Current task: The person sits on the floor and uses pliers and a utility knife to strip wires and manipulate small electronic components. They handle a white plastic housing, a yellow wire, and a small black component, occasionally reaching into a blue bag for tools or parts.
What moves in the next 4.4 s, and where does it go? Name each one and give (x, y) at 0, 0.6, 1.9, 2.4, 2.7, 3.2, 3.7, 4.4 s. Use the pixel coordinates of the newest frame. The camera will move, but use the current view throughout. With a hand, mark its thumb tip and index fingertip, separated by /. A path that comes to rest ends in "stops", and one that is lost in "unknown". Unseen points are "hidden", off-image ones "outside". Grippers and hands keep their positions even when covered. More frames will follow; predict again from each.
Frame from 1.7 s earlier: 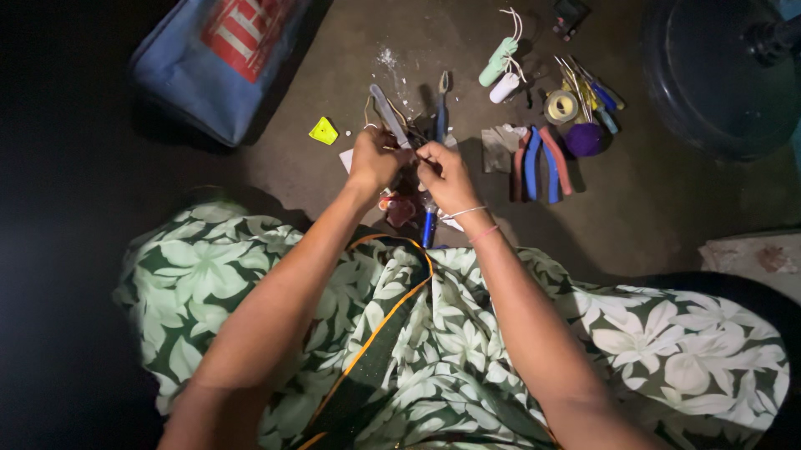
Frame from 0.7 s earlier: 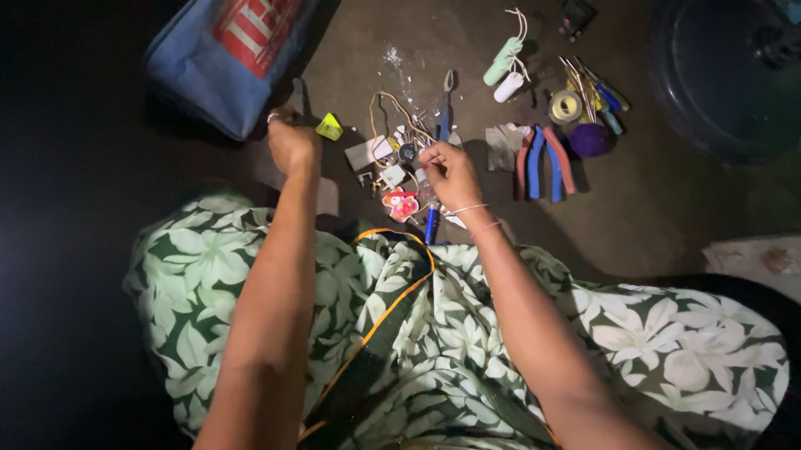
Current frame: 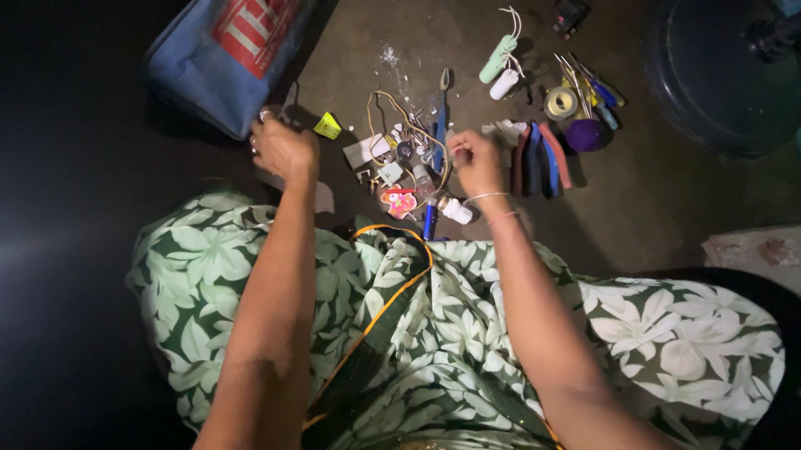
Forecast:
metal knife: (288, 110) (286, 128) stops
white electrical plug: (390, 174) hidden (416, 145) (415, 141) stops
left hand: (306, 134)/(272, 113) (401, 193)/(388, 168) (411, 153)/(404, 133) (411, 139)/(408, 126) (402, 133)/(406, 118) (405, 133)/(412, 122) (411, 145)/(415, 117) (412, 148)/(416, 119)
right hand: (457, 150)/(451, 146) (426, 180)/(432, 165) (422, 167)/(424, 136) (420, 170)/(423, 137) (424, 165)/(422, 146) (425, 155)/(427, 151) (429, 149)/(431, 147) (435, 144)/(435, 146)

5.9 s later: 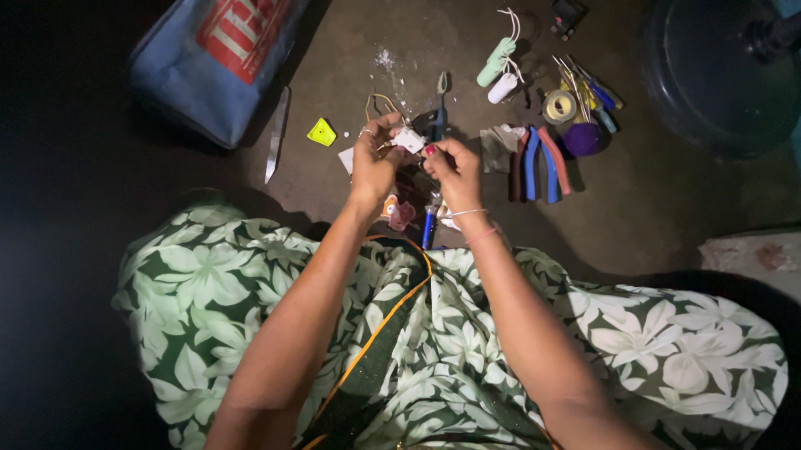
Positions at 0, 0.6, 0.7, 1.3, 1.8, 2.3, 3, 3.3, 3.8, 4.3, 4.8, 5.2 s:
white electrical plug: (409, 140) (429, 99) (428, 92) (418, 53) (410, 40) stops
blue toothbrush: (441, 112) (441, 112) (441, 112) (441, 112) (441, 112) (441, 112) (429, 120) (407, 120) (377, 103) (373, 101) (377, 105) (381, 106)
yellow wire: (384, 99) (384, 99) (384, 99) (384, 99) (384, 99) (384, 99) (409, 136) (399, 127) (399, 134) (386, 133) (372, 115) (372, 106)
left hand: (400, 151)/(396, 117) (380, 143)/(376, 122) (382, 139)/(377, 121) (384, 130)/(380, 116) (381, 131)/(379, 116) (385, 138)/(382, 123) (392, 146)/(389, 129) (394, 146)/(395, 130) (399, 139)/(401, 134) (394, 142)/(395, 134) (392, 140)/(391, 127) (394, 144)/(395, 123)
right hand: (430, 150)/(426, 154) (441, 124)/(443, 122) (439, 117)/(441, 113) (427, 66)/(425, 69) (428, 67)/(444, 42) (443, 145)/(444, 128) (438, 168)/(444, 139) (438, 154)/(439, 135) (420, 165)/(423, 156) (407, 165)/(410, 162) (412, 160)/(419, 158) (412, 163)/(411, 157)

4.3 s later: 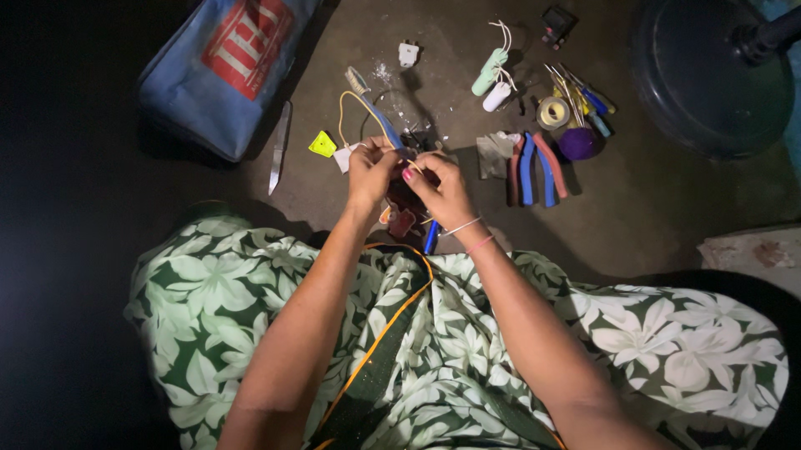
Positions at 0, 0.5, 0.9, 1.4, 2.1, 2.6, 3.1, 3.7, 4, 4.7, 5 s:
blue toothbrush: (380, 117) (384, 121) (388, 121) (389, 121) (393, 121) (402, 118) (421, 115) (436, 117) (442, 116) (434, 109) (430, 81)
yellow wire: (396, 149) (381, 131) (378, 123) (376, 121) (374, 125) (375, 128) (377, 127) (385, 124) (386, 122) (397, 111) (397, 111)
left hand: (395, 152)/(396, 144) (393, 150)/(392, 137) (396, 154)/(396, 133) (395, 156)/(397, 133) (389, 157)/(391, 132) (391, 155)/(390, 129) (392, 155)/(391, 130) (396, 158)/(393, 134) (389, 151)/(380, 143) (396, 154)/(394, 128) (396, 156)/(394, 128)
right hand: (409, 174)/(412, 171) (413, 169)/(421, 167) (413, 172)/(413, 166) (412, 173)/(410, 168) (413, 176)/(408, 170) (416, 171)/(413, 166) (425, 168)/(422, 156) (437, 169)/(438, 148) (434, 165)/(435, 149) (445, 152)/(445, 143) (442, 152)/(444, 128)

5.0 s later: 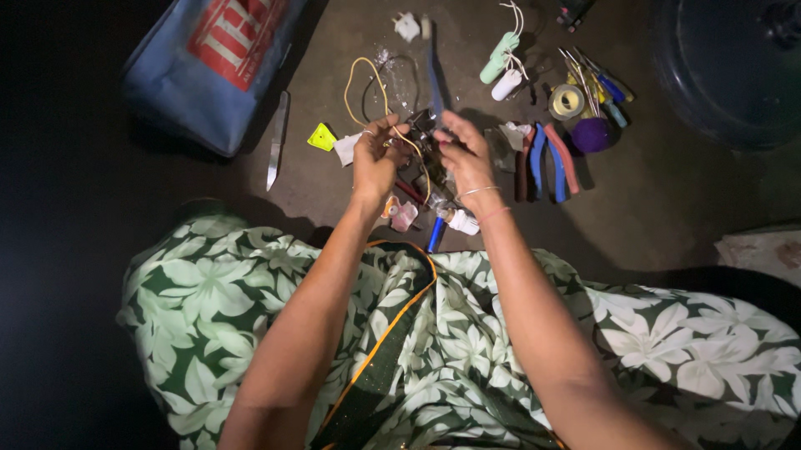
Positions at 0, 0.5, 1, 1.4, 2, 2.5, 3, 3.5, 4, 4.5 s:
blue toothbrush: (433, 70) (435, 39) stops
yellow wire: (387, 110) (387, 110) (389, 108) (420, 137) (492, 151) (464, 137) (458, 140) (476, 124) (479, 62) (456, 133)
left hand: (398, 148)/(395, 119) (397, 147)/(395, 119) (396, 147)/(394, 112) (418, 145)/(415, 106) (470, 168)/(458, 148) (415, 115)/(434, 98) (417, 106)/(438, 92) (448, 121)/(449, 92) (473, 130)/(471, 109) (422, 123)/(426, 114)
right hand: (445, 145)/(447, 119) (435, 141)/(429, 128) (420, 166)/(413, 157) (437, 172)/(431, 158) (527, 182)/(521, 165) (540, 164)/(540, 158) (482, 186)/(486, 122) (481, 152)/(477, 153) (483, 148)/(485, 152) (500, 151)/(498, 143)

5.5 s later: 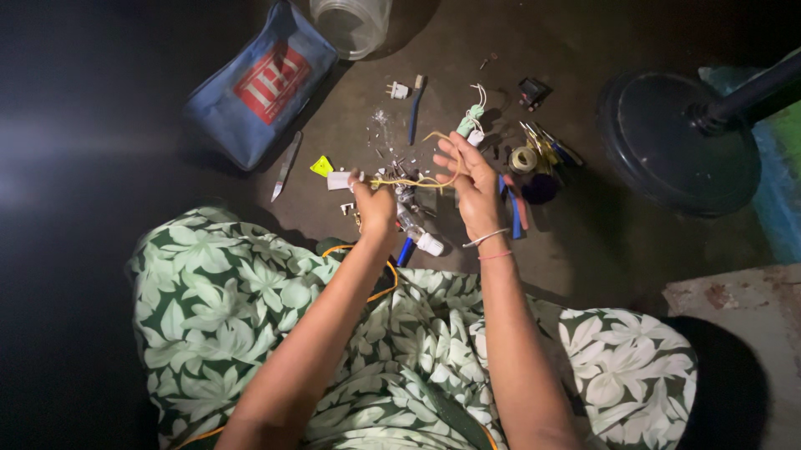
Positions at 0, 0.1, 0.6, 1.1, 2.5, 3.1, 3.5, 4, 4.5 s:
yellow wire: (417, 183) (422, 182) (426, 161) (419, 164) (417, 156) (416, 159) (413, 184) (423, 181) (427, 158)
left hand: (387, 189)/(357, 169) (380, 187)/(350, 166) (415, 162)/(402, 131) (421, 172)/(387, 123) (411, 157)/(418, 147) (414, 161)/(418, 169) (405, 183)/(411, 186) (412, 172)/(416, 173) (421, 166)/(427, 160)
right hand: (454, 171)/(452, 134) (453, 175)/(451, 133) (436, 176)/(429, 158) (436, 180)/(423, 166) (436, 174)/(434, 169) (426, 191)/(426, 169) (431, 198)/(419, 171) (424, 187)/(426, 174) (435, 172)/(436, 162)

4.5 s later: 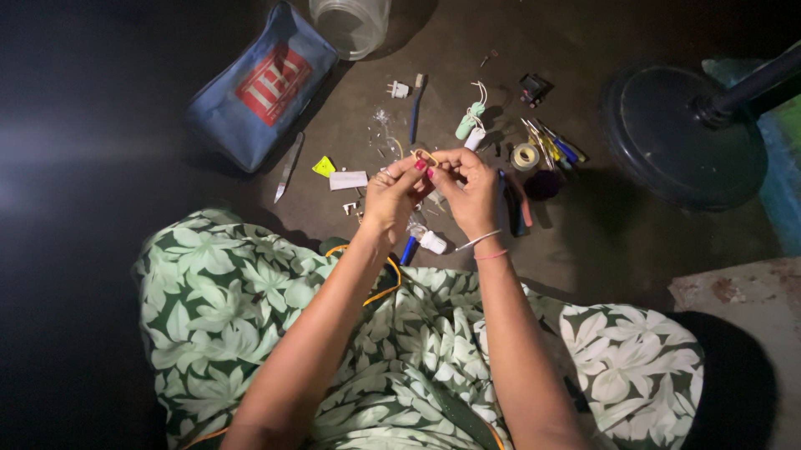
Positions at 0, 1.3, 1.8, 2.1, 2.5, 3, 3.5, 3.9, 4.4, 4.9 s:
yellow wire: (424, 157) (411, 181) (413, 187) (423, 160) (417, 161) (399, 157) (404, 176) (406, 187) (426, 153) (414, 153)
left hand: (419, 166)/(425, 159) (409, 177)/(415, 149) (412, 185)/(413, 148) (412, 166)/(416, 155) (413, 168)/(418, 167) (393, 153)/(400, 159) (398, 178)/(400, 177) (402, 194)/(409, 152) (418, 167)/(423, 166) (410, 160)/(416, 159)
right hand: (432, 172)/(433, 161) (417, 198)/(412, 170) (417, 200)/(415, 184) (426, 176)/(432, 165) (425, 177)/(431, 168) (417, 187)/(414, 176) (417, 196)/(407, 166) (414, 206)/(406, 187) (430, 173)/(434, 166) (422, 176)/(425, 170)

